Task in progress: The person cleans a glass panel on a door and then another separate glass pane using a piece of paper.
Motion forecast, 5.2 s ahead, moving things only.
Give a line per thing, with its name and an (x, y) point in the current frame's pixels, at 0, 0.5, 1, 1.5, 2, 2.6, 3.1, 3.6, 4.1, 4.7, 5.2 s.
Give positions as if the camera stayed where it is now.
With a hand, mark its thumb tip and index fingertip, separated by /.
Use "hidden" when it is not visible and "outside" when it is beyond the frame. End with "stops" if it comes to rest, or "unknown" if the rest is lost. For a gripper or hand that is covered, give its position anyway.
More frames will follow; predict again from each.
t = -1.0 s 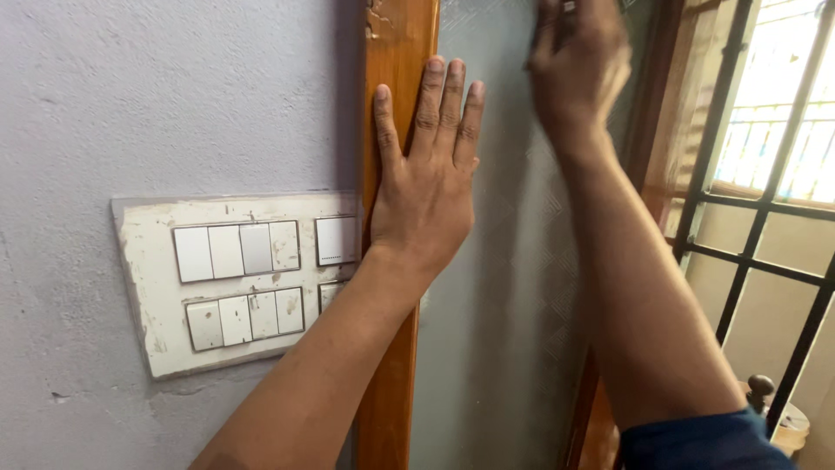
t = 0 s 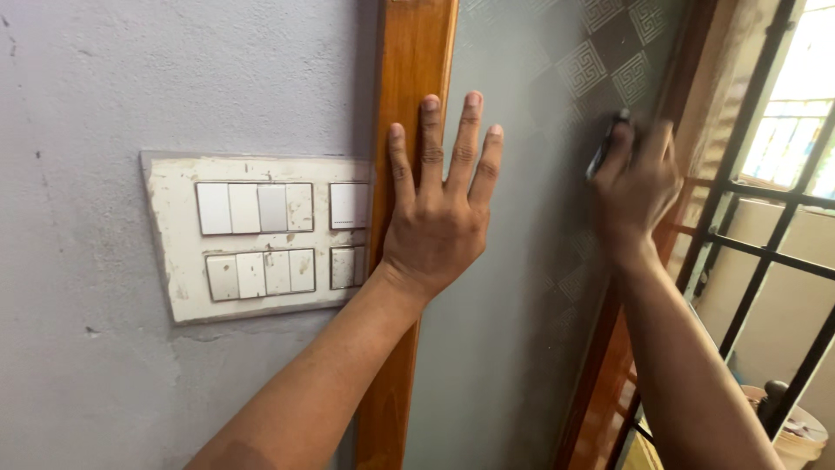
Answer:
crumpled piece of printed paper: (609, 141) (593, 117) (550, 118) (537, 193) (506, 246) (478, 321) (488, 362) (447, 236) (428, 422) (430, 452) (501, 370)
left hand: (468, 177)/(491, 127) (422, 217)/(450, 160) (406, 220)/(418, 155) (425, 219)/(412, 159) (418, 211)/(420, 160) (417, 222)/(420, 168) (397, 232)/(418, 195) (359, 249)/(380, 217) (364, 272)/(383, 247) (403, 315)/(410, 287) (415, 364)/(402, 322)
right hand: (624, 133)/(626, 137) (590, 105)/(589, 105) (540, 107)/(543, 112) (519, 185)/(525, 179) (492, 248)/(502, 227) (467, 319)/(474, 299) (479, 368)/(479, 349) (428, 249)/(440, 230) (418, 442)/(404, 430) outside/(409, 464) (477, 387)/(476, 367)

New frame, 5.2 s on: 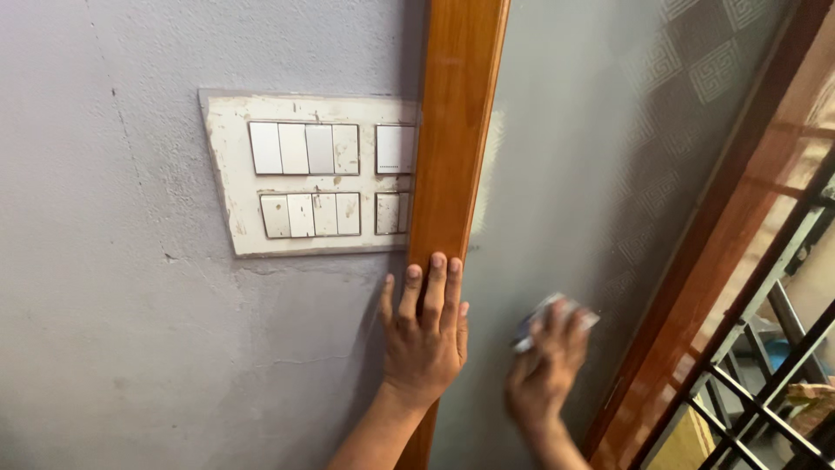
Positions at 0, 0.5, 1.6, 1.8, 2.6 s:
crumpled piece of printed paper: (553, 320) (563, 320) (523, 230) (620, 139) (680, 160)
left hand: (465, 304)/(456, 262) (454, 302)/(450, 263) (461, 305)/(474, 274) (453, 299)/(471, 275) (446, 299)/(471, 273)
right hand: (525, 333)/(527, 313) (535, 329)/(539, 309) (507, 252)/(509, 227) (587, 181)/(589, 156) (666, 173)/(692, 147)

